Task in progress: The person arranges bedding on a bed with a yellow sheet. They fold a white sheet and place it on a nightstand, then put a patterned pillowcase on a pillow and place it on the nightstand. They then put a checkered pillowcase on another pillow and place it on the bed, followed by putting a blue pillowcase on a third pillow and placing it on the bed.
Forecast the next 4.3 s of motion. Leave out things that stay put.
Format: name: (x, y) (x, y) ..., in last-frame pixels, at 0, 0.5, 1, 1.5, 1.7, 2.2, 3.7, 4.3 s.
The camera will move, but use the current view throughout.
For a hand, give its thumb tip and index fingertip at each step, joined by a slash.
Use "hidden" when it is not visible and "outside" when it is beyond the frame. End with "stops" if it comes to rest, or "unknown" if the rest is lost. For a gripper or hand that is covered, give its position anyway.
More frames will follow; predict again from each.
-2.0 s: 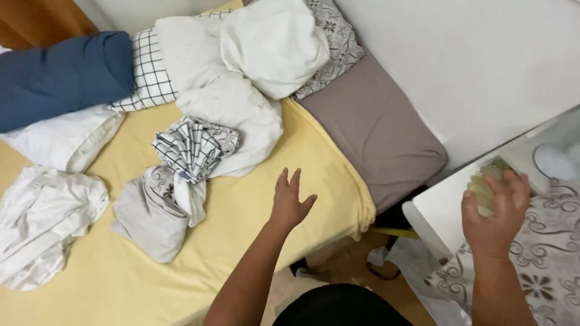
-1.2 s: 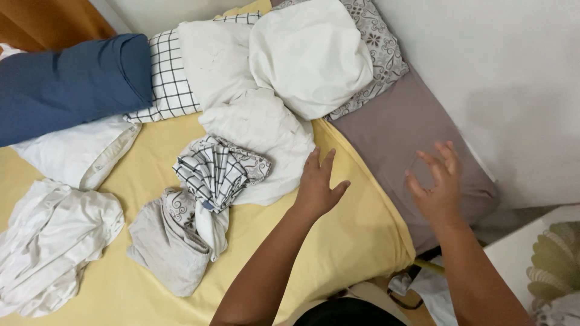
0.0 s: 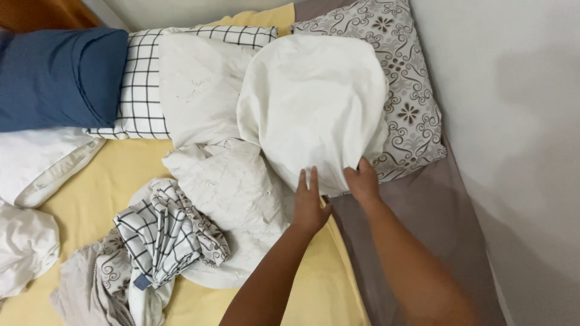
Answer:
white sheet: (313, 110) (330, 236) outside outside outside outside outside outside
left hand: (333, 213)/(314, 170) (298, 256)/(290, 235) outside outside outside outside outside outside
right hand: (345, 172)/(348, 162) outside/(375, 291) unknown

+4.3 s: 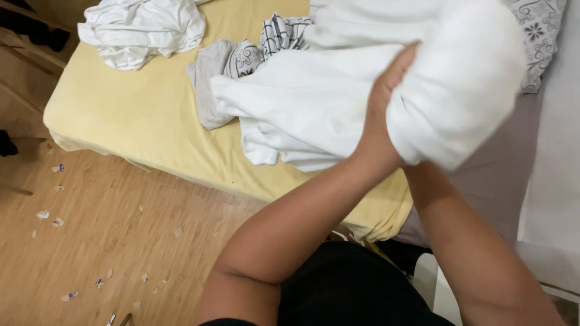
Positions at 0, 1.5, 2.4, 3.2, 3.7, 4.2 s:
white sheet: (399, 95) (412, 150) outside outside outside outside
left hand: (446, 96)/(433, 56) (362, 211)/(401, 181) outside outside outside (489, 303)/(506, 286)
right hand: (376, 172)/(389, 123) (359, 238)/(406, 234) outside outside outside outside

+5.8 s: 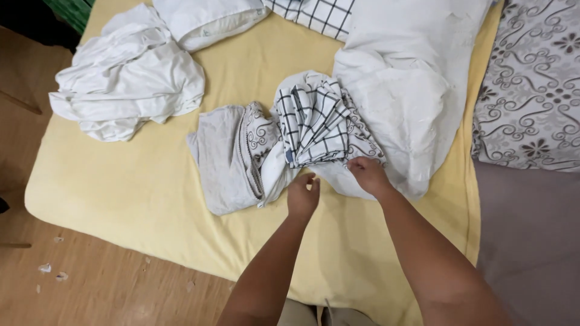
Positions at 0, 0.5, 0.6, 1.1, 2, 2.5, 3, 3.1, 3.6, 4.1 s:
checkered pillowcase: (314, 123) (318, 120) (319, 122) (369, 166) (351, 180) hidden hidden hidden hidden hidden
off-white quilted cover: (403, 86) (403, 86) (403, 86) (403, 86) (415, 101) (350, 147) (329, 169) (321, 168) (308, 167) (182, 133)
folded light gray linens: (232, 158) (232, 158) (232, 158) (232, 158) (232, 158) (232, 158) (232, 158) (232, 158) (218, 150) (49, 154)
left hand: (318, 181)/(313, 176) (300, 151)/(292, 151) (300, 150)/(296, 150) (357, 180)/(356, 180) (356, 179)/(331, 151) (396, 203)/(393, 153) (318, 179)/(294, 138) (301, 174)/(263, 139) (201, 176)/(168, 176) (115, 160)/(106, 153)
right hand: (348, 168)/(350, 166) (331, 156)/(331, 150) (335, 151)/(335, 147) (480, 168)/(482, 163) (421, 177)/(445, 171) (310, 248)/(310, 231) (335, 254)/(343, 237) (339, 251)/(356, 232) (275, 231)/(285, 219) (204, 176)/(213, 170)

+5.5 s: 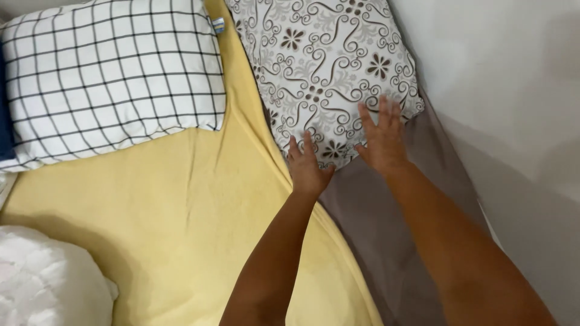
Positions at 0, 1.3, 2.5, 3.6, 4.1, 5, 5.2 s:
gray floral patterned pillow: (328, 72) outside outside outside outside outside outside
left hand: (335, 169)/(306, 132) outside outside outside outside outside outside
right hand: (356, 149)/(363, 104) (467, 296)/(463, 254) outside/(356, 324) outside outside outside outside

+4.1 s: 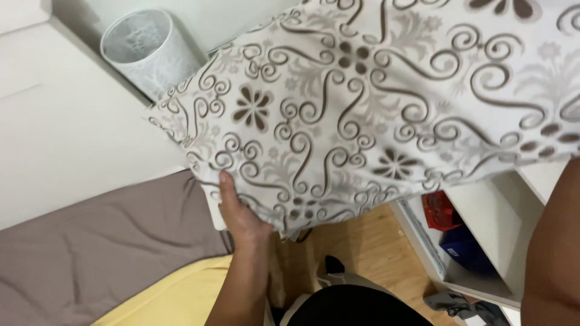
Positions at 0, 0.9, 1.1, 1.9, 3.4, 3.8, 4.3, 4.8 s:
gray floral patterned pillow: (362, 113) (368, 134) (368, 138) (252, 209) hidden hidden hidden hidden
left hand: (223, 175)/(234, 157) (336, 162)/(309, 129) (333, 167)/(305, 135) (187, 297)/(147, 276) outside outside outside outside
right hand: (541, 31)/(565, 15) (367, 133)/(387, 101) (369, 133)/(391, 101) (218, 208)/(211, 175) outside outside outside outside

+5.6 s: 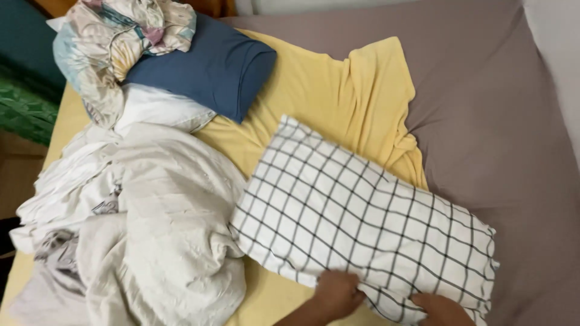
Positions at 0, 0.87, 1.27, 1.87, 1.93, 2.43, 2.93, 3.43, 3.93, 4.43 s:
checkered pillow: (362, 226) hidden hidden hidden hidden outside hidden outside outside outside
left hand: (362, 293)/(351, 288) outside outside outside outside outside unknown

